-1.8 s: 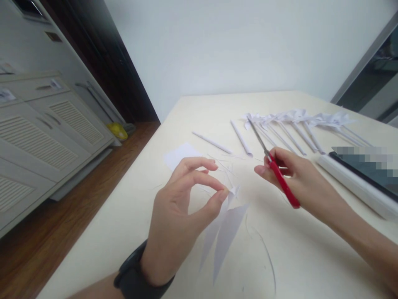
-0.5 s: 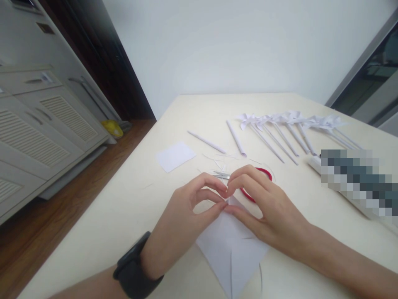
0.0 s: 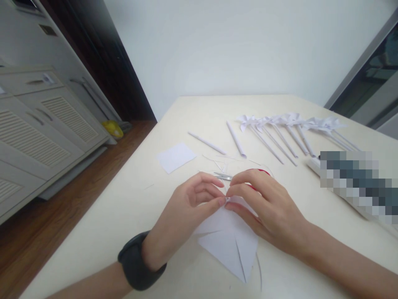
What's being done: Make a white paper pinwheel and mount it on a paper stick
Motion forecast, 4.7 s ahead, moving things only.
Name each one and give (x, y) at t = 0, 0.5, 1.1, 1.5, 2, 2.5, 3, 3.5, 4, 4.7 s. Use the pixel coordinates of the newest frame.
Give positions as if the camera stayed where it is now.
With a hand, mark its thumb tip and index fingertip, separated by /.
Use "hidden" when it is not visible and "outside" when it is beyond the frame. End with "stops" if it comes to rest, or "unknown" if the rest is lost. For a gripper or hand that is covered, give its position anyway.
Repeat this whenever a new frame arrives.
white paper square with diagonal slits: (230, 232) (232, 235) (225, 206) (224, 211) (226, 217) (225, 230) (228, 234) (226, 233) (224, 223) (227, 228)
left hand: (226, 196)/(224, 188) (227, 201)/(227, 188) (221, 192)/(219, 180) (224, 192)/(226, 195) (220, 194)/(218, 196) (225, 200)/(225, 202) (228, 198)/(227, 205) (225, 195)/(225, 202) (222, 193)/(223, 195) (223, 202)/(229, 208)
right hand: (233, 203)/(231, 200) (238, 199)/(232, 201) (238, 190)/(238, 172) (238, 193)/(238, 194) (237, 189)/(240, 191) (231, 196)/(231, 196) (236, 199)/(230, 198) (241, 202)/(228, 198) (247, 205)/(226, 193) (235, 201)/(238, 204)

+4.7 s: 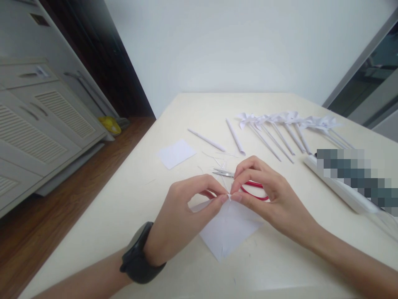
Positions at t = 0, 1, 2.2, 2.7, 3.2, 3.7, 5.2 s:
left hand: (223, 196)/(228, 202) (228, 197)/(228, 200) (226, 201)/(229, 205) (225, 201)/(227, 205) (227, 200)/(228, 205) (230, 200)/(231, 205) (221, 207)/(230, 208)
right hand: (234, 195)/(237, 198) (236, 196)/(237, 200) (236, 200)/(238, 201) (236, 201)/(237, 202) (234, 201)/(235, 199) (236, 200)/(237, 200) (238, 207)/(232, 202)

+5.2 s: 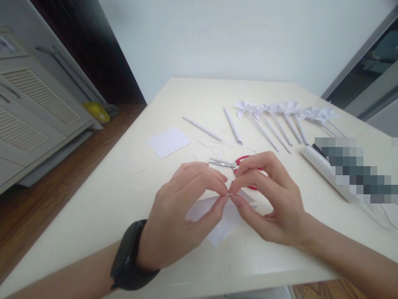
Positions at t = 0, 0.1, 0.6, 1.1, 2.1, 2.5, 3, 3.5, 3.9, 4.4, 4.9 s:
white paper square with diagonal slits: (221, 213) (223, 211) (228, 213) (230, 212) (235, 220) (237, 225) (234, 224) (233, 216) (229, 217) (223, 224) (227, 227)
left hand: (220, 196)/(229, 198) (221, 197)/(232, 201) (220, 203)/(230, 211) (220, 197)/(233, 199) (227, 197)/(231, 199) (230, 199)/(233, 202) (229, 199)/(232, 201) (226, 188)/(226, 189) (225, 187)/(224, 188) (227, 187)/(223, 169) (225, 194)/(222, 169)
right hand: (237, 197)/(232, 192) (239, 199)/(235, 195) (244, 201)/(240, 208) (244, 200)/(238, 198) (235, 195)/(236, 195) (235, 199)/(238, 197) (236, 197)/(240, 195) (231, 190)/(233, 189) (229, 188)/(231, 187) (229, 188)/(231, 189) (232, 191)/(233, 193)

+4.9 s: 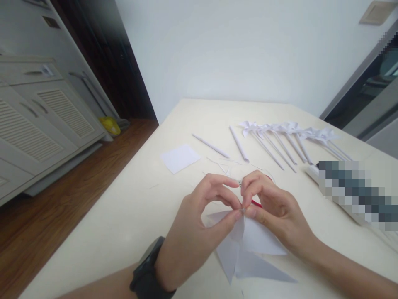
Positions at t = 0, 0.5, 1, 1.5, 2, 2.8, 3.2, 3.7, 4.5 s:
white paper square with diagonal slits: (243, 244) (251, 252) (252, 251) (250, 248) (251, 252) (238, 243) (234, 243) (229, 244) (229, 248)
left hand: (239, 211)/(237, 188) (246, 214)/(241, 191) (247, 214)/(241, 191) (248, 216)/(249, 216) (259, 228)/(254, 218) (242, 209)/(244, 219) (240, 211)/(240, 220) stops
right hand: (245, 208)/(247, 211) (247, 215)/(249, 216) (247, 213)/(252, 216) (251, 210)/(256, 213) (252, 208)/(257, 215) (250, 204)/(249, 212) (246, 205)/(247, 212) (244, 208)/(245, 213) (244, 209)/(249, 214)

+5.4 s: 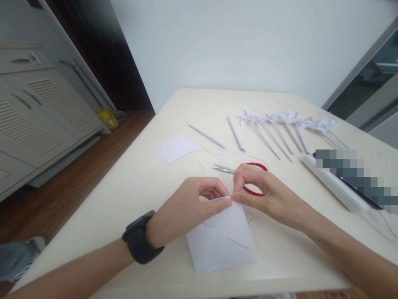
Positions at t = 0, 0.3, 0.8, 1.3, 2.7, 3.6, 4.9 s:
white paper square with diagonal slits: (219, 234) (217, 232) (218, 224) (222, 221) (230, 225) (233, 231) (241, 218)
left hand: (231, 199)/(232, 206) (230, 198)/(231, 208) (230, 189)/(233, 198) (231, 196)/(236, 197) (232, 219)/(228, 212) (234, 232)/(229, 227) (237, 232)/(237, 248)
right hand: (233, 195)/(241, 201) (232, 195)/(237, 201) (235, 192)/(233, 193) (236, 196)/(230, 193) (236, 214)/(229, 205) (239, 227)/(233, 214) (238, 231)/(237, 230)

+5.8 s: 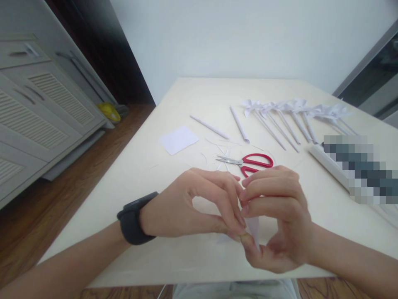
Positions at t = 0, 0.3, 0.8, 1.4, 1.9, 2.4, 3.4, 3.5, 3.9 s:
white paper square with diagonal slits: (244, 226) (237, 226) (239, 225) (240, 231) (245, 230) (247, 255) (226, 262) (235, 251) (226, 220)
left hand: (241, 238)/(244, 245) (241, 228)/(239, 236) (240, 230)/(239, 236) (238, 232)/(237, 237) (240, 229)/(240, 237) (240, 235)/(241, 234) (240, 210)/(242, 195) (237, 195)/(237, 192) (238, 195)/(240, 190)
right hand: (246, 228)/(248, 217) (242, 224)/(241, 211) (241, 224)/(246, 212) (243, 224)/(254, 209) (257, 242)/(261, 226) (250, 210)/(244, 210) (243, 216)/(243, 219) (243, 206)/(241, 206) (245, 191)/(245, 189)

